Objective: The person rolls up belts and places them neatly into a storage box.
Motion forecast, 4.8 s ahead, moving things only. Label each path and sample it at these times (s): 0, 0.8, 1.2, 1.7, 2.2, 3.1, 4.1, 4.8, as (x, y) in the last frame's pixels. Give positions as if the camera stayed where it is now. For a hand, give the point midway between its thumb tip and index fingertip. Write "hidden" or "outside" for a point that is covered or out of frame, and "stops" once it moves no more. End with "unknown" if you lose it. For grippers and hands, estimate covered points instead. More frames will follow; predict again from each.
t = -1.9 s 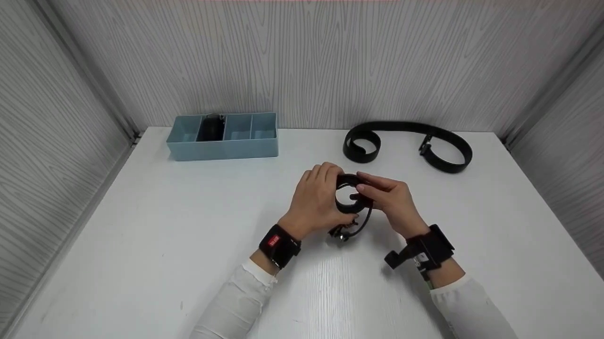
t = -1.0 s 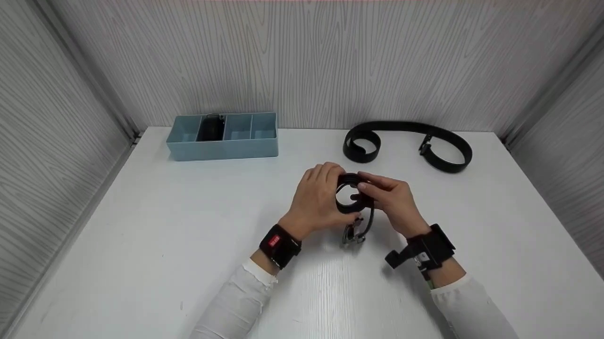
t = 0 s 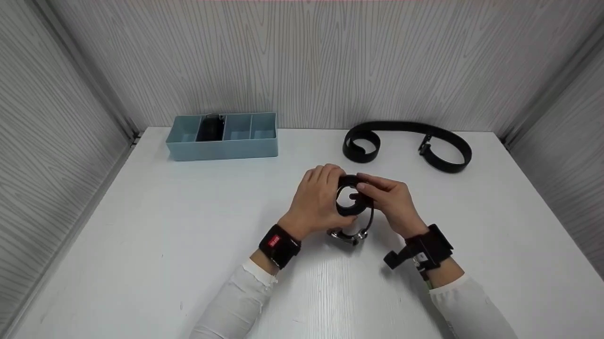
black belt with shiny silver buckle: (351, 199) (352, 200) (350, 196) (352, 202) (350, 197) (350, 211) (355, 188) (354, 199)
left hand: (346, 190) (346, 193) (343, 190) (346, 196) (343, 190) (341, 188) (335, 166) (344, 186)
right hand: (355, 175) (356, 177) (354, 175) (354, 179) (354, 176) (349, 187) (360, 171) (351, 177)

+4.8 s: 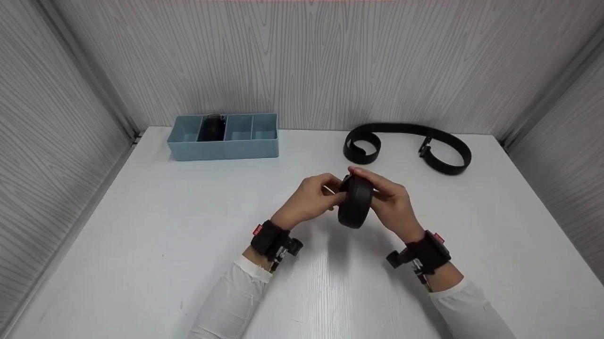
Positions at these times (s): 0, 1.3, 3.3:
black belt with shiny silver buckle: (355, 201) (350, 193) (239, 125)
left hand: (345, 187) (347, 184) (353, 148)
right hand: (352, 178) (353, 176) (370, 169)

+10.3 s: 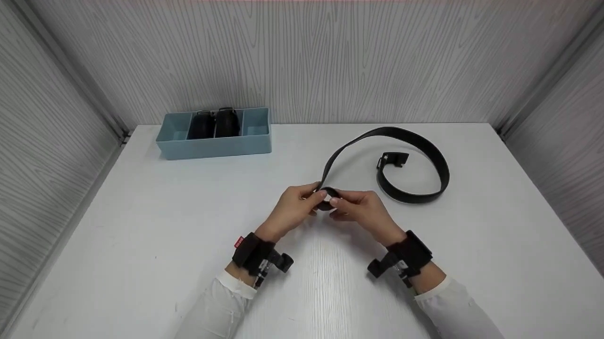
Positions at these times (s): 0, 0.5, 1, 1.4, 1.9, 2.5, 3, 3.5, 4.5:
black belt with dark buckle: (391, 133) (402, 140) (420, 218) (426, 235) (428, 235) (441, 238) (445, 243) (443, 245) (449, 246)
left hand: (323, 184) (325, 196) (315, 180) (317, 166) (319, 166) (324, 174) (322, 182) (324, 174) (324, 179)
right hand: (326, 192) (345, 174) (344, 185) (336, 188) (336, 179) (337, 184) (334, 190) (339, 183) (337, 188)

